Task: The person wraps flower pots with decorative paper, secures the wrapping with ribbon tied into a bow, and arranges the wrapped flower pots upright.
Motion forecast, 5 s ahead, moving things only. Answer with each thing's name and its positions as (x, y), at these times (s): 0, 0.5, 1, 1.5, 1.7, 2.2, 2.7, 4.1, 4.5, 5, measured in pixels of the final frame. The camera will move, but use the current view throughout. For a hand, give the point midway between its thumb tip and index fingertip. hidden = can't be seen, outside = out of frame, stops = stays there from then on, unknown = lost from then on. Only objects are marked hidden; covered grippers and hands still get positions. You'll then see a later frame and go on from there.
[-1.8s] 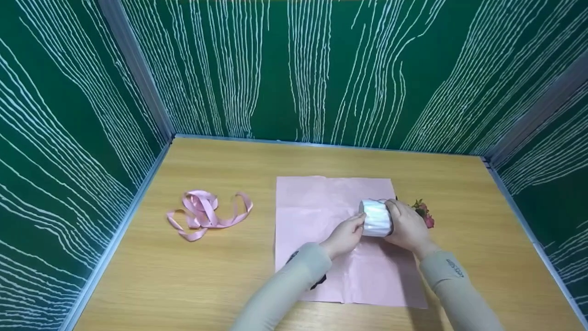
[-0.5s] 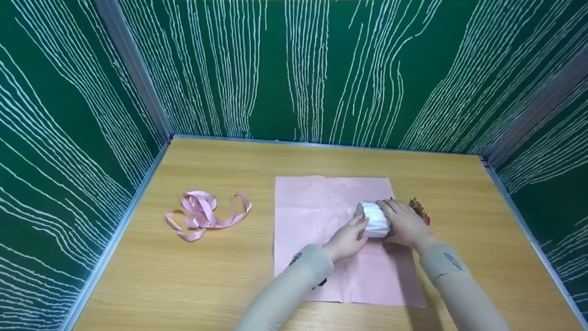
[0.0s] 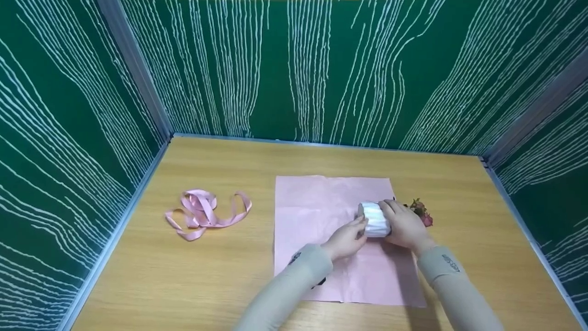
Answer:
white flower pot with flowers: (377, 220) (377, 220) (374, 220) (370, 221) (370, 220) (370, 221) (370, 221) (371, 221) (370, 220) (417, 219)
pink wrapping paper: (337, 239) (337, 239) (337, 239) (337, 239) (337, 239) (337, 239) (339, 238) (344, 236) (352, 230) (371, 230)
left hand: (379, 226) (379, 227) (364, 224) (323, 214) (313, 212) (291, 209) (287, 207) (320, 197) (345, 195) (361, 197)
right hand: (393, 217) (393, 220) (386, 201) stops

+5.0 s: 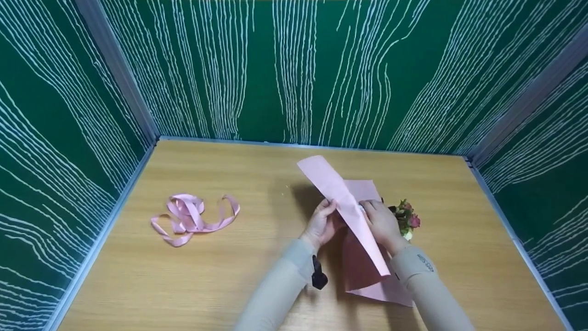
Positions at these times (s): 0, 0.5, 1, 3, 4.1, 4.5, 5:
left hand: (349, 199) (358, 199) (371, 203) (365, 213) (368, 224) (357, 219) (357, 218)
right hand: (371, 204) (374, 198) (401, 186) unknown

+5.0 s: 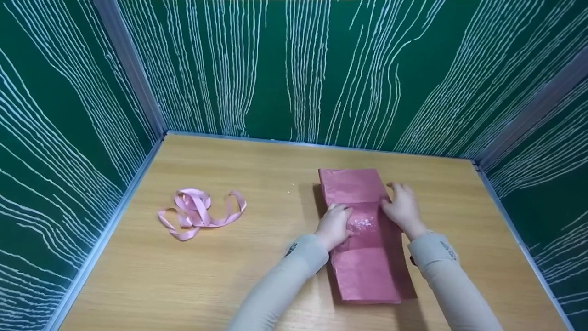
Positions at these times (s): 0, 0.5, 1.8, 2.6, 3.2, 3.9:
pink wrapping paper: (364, 234) (362, 239) (362, 239) (362, 236) (357, 232) (350, 215)
right hand: (394, 193) (365, 220) (368, 220) (377, 227) (376, 212) (364, 208)

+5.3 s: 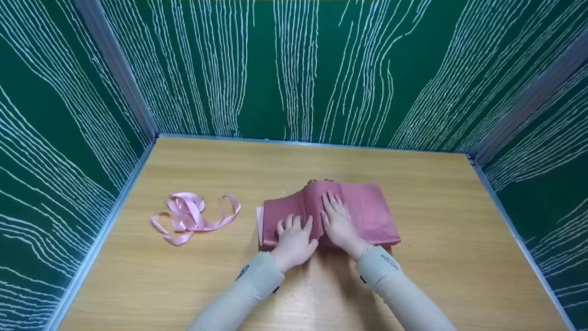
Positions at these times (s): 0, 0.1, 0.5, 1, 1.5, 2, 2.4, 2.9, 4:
left hand: (326, 225) (326, 225) (321, 228) (291, 215) (316, 227) (318, 231) (290, 220) (272, 217) (302, 217)
right hand: (335, 201) (334, 201) (330, 202) (328, 202) (327, 203) (325, 205) (322, 209) (319, 211) (318, 212)

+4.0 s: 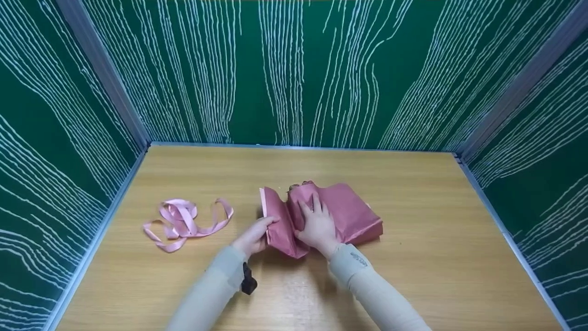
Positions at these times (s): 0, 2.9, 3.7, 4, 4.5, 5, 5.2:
pink wrapping paper: (322, 218) (329, 216) (328, 216) (331, 216) (338, 216) stops
left hand: (294, 219) (335, 209) (344, 225) stops
right hand: (309, 214) (341, 189) (354, 186) (358, 184) unknown

